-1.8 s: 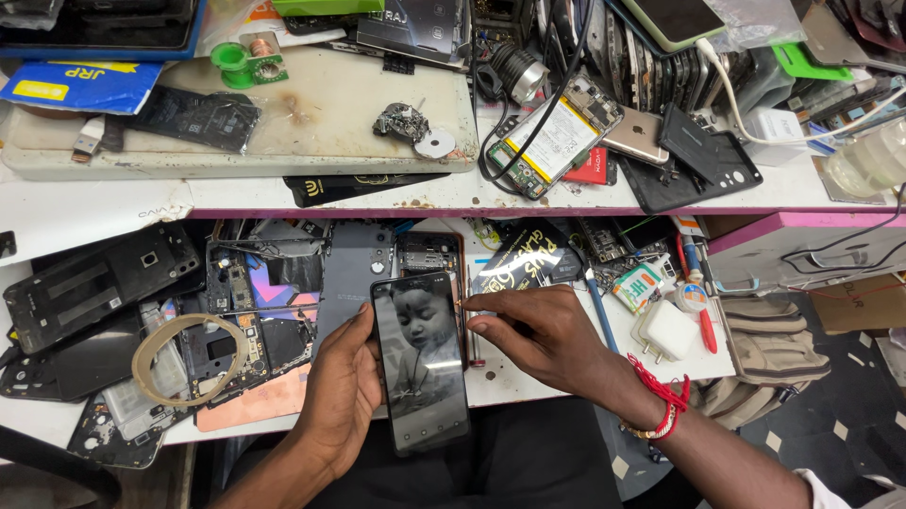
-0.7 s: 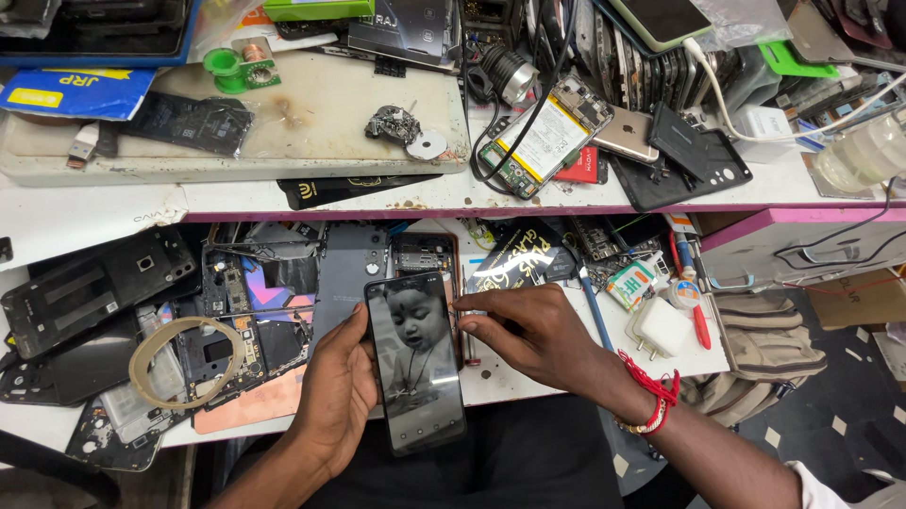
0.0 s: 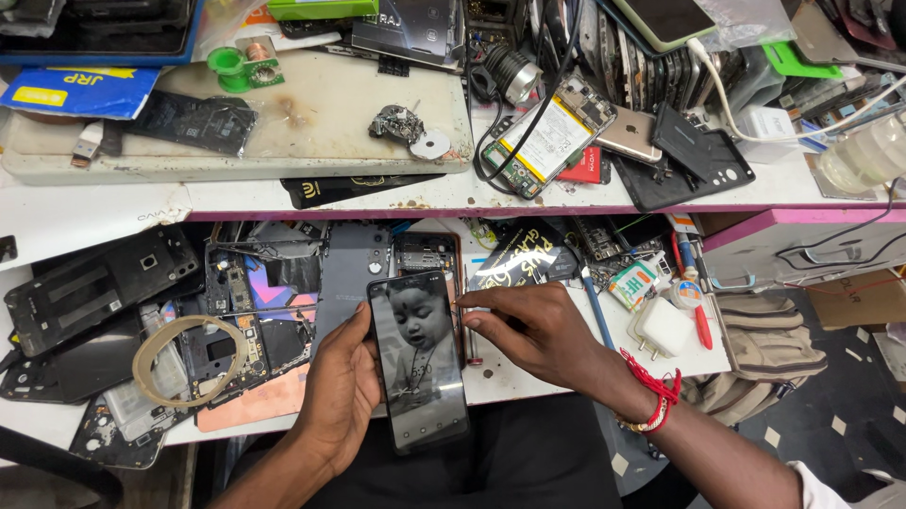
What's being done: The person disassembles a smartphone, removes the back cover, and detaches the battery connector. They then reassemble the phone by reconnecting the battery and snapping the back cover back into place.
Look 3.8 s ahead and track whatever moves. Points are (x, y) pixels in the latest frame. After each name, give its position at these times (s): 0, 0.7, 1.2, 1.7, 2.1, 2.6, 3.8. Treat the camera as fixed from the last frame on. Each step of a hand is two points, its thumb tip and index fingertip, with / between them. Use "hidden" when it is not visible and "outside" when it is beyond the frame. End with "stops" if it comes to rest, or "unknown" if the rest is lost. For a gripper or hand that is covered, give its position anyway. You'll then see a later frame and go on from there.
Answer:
right hand: (468, 321)/(463, 302) (468, 323)/(461, 305) (471, 316)/(469, 290) (539, 272)/(534, 226) (529, 272)/(518, 236) (488, 290)/(484, 285) (484, 288)/(478, 286)

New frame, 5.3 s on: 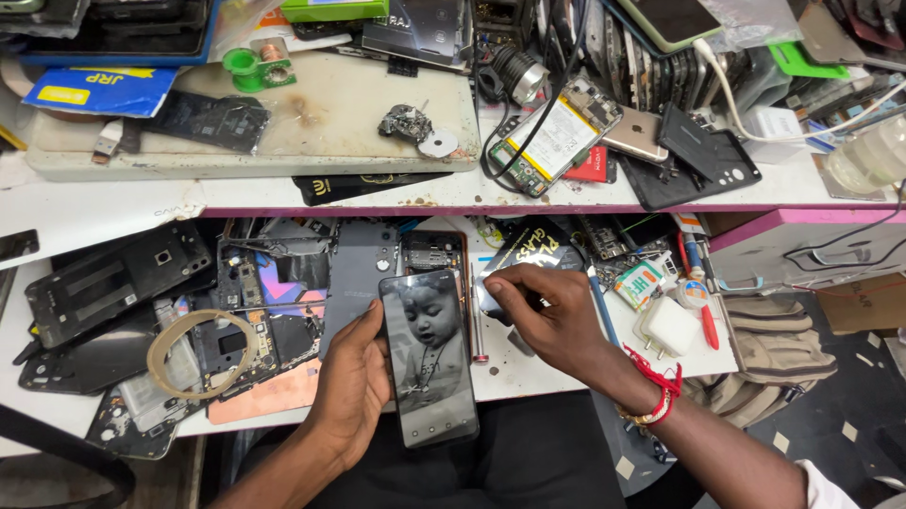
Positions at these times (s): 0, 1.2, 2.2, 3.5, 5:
left hand: (374, 303)/(409, 303) (380, 313)/(415, 315) (381, 308)/(417, 313) (380, 309)/(415, 309) (393, 308)/(423, 319)
right hand: (491, 286)/(491, 284) (464, 341)/(448, 303) (463, 347)/(455, 314) (451, 403)/(443, 339) (447, 410)/(435, 350)

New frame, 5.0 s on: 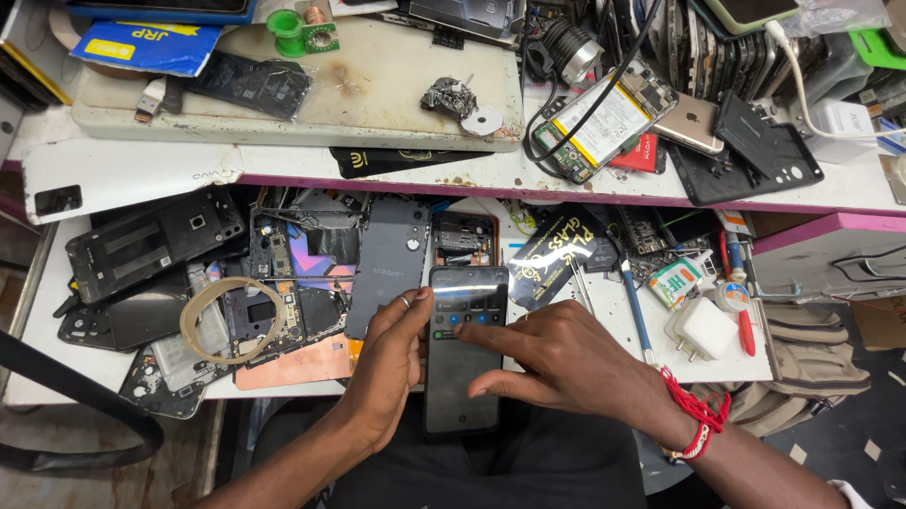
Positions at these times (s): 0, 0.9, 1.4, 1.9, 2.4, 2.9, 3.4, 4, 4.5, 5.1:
smartphone with exposed battery: (466, 349) (462, 342) (462, 342) (460, 341) (459, 340) (449, 344) (436, 356) (417, 348) (416, 344) (442, 352)
left hand: (426, 289)/(454, 301) (417, 287)/(448, 297) (415, 287)/(447, 292) (410, 288)/(441, 295) (412, 289)/(439, 292) (438, 284)/(457, 294) (447, 302)/(453, 300) (414, 285)/(466, 283) (399, 274)/(460, 277) (454, 298)/(457, 290)
right hand: (476, 395)/(467, 334) (483, 408)/(490, 360) (494, 342)/(492, 288) (518, 291)/(533, 293) (532, 269)/(546, 275) (522, 272)/(524, 263) (497, 297)/(499, 269) (497, 302)/(495, 270) (475, 359)/(476, 371) (467, 363)/(435, 411)

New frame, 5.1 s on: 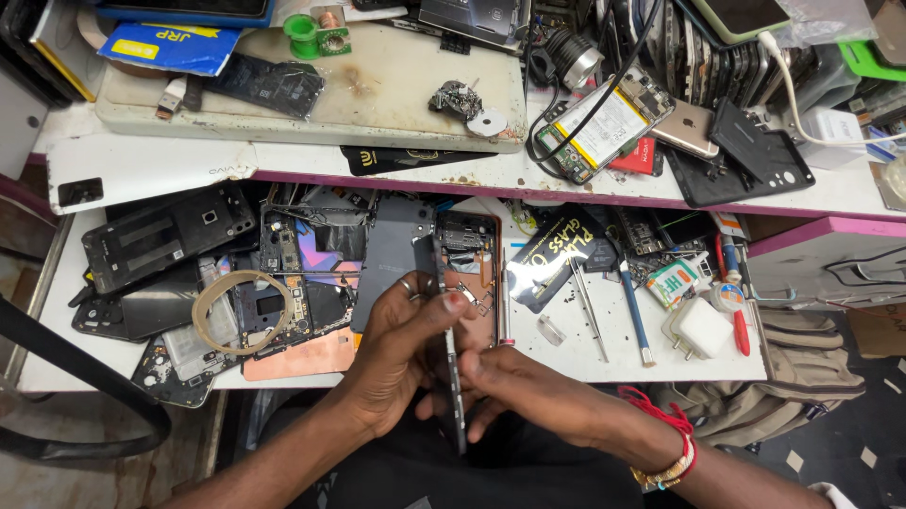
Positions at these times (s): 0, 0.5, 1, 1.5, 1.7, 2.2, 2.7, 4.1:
smartphone with exposed battery: (444, 346) (455, 355) (456, 357) (452, 362) (450, 365) (451, 368) (447, 370) (460, 383)
left hand: (457, 294)/(460, 287) (462, 297)/(470, 303) (473, 304)/(470, 311) (473, 308)/(461, 312) (473, 315)/(461, 314) (474, 311)/(473, 323) (472, 315)/(466, 332) (449, 297)/(486, 342)
right hand: (470, 357)/(437, 405) (482, 339)/(493, 324) (493, 339)/(495, 330) (498, 343)/(492, 332) (496, 350)/(490, 337) (490, 351)/(496, 339) (489, 352)/(488, 340) (474, 360)/(481, 343)

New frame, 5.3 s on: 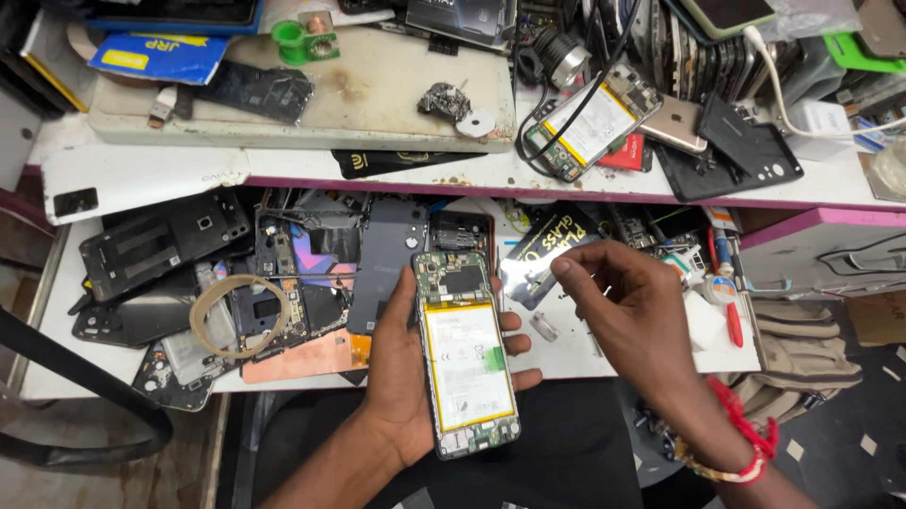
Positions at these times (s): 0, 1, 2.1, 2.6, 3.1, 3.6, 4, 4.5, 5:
smartphone with exposed battery: (466, 353) (450, 351) (446, 340) (437, 332) (415, 312) (413, 312) (412, 310) (411, 313) (437, 320)
black phone back frame: (462, 242) (462, 242) (462, 242) (462, 242) (462, 242) (462, 242) (487, 266) (499, 265) (451, 294)
left hand: (400, 270)/(499, 286) (398, 265)/(487, 297) (392, 256)/(485, 279) (376, 247)/(470, 284) (355, 232)/(444, 262) (354, 234)/(443, 266) (349, 229)/(441, 264) (349, 234)/(437, 267) (358, 251)/(467, 272)
right hand: (559, 266)/(559, 268) (795, 247)/(776, 235) (783, 234)/(793, 213) (554, 238)/(557, 235) (512, 285)/(513, 278) (501, 296)/(506, 287) (517, 291)/(518, 260) (516, 295)/(508, 276) (464, 372)/(460, 329)

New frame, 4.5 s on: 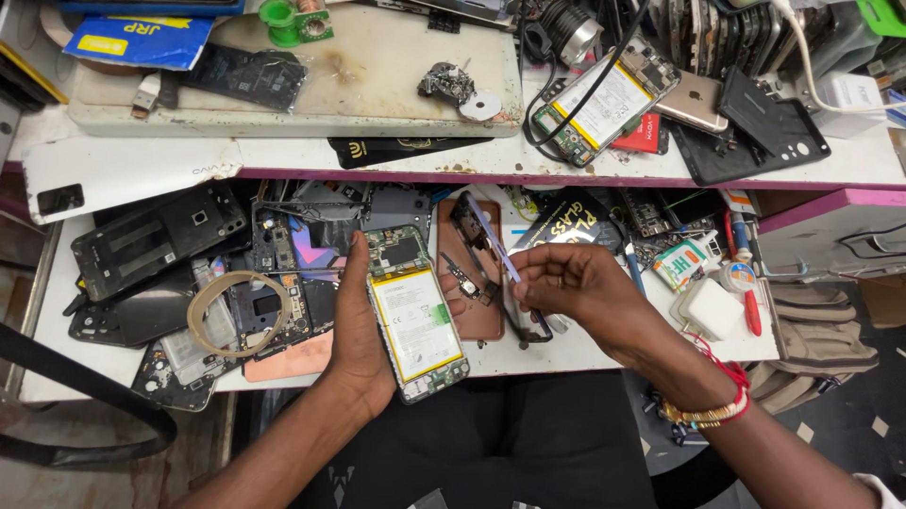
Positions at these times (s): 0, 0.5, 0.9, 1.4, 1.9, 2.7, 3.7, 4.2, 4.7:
smartphone with exposed battery: (415, 314) (441, 321) (454, 323) (468, 346) (389, 282) (438, 330) (437, 301) (438, 305) (412, 289)
black phone back frame: (501, 269) (442, 310) (459, 319) (486, 336) (399, 270) (432, 312) (484, 254) (486, 275) (480, 258)
left hand: (349, 236)/(440, 265) (358, 254)/(470, 271) (379, 265)/(485, 284) (395, 265)/(500, 301) (283, 210)/(422, 227) (397, 271)/(477, 284) (366, 230)/(464, 241) (370, 229)/(461, 251) (332, 210)/(447, 242)
right hand: (521, 293)/(513, 273) (470, 375)/(464, 330) (448, 395)/(447, 342) (460, 397)/(457, 355) (516, 264)/(516, 255) (456, 389)/(492, 280) (550, 272)/(506, 237) (532, 260)/(492, 249) (523, 249)/(517, 247)

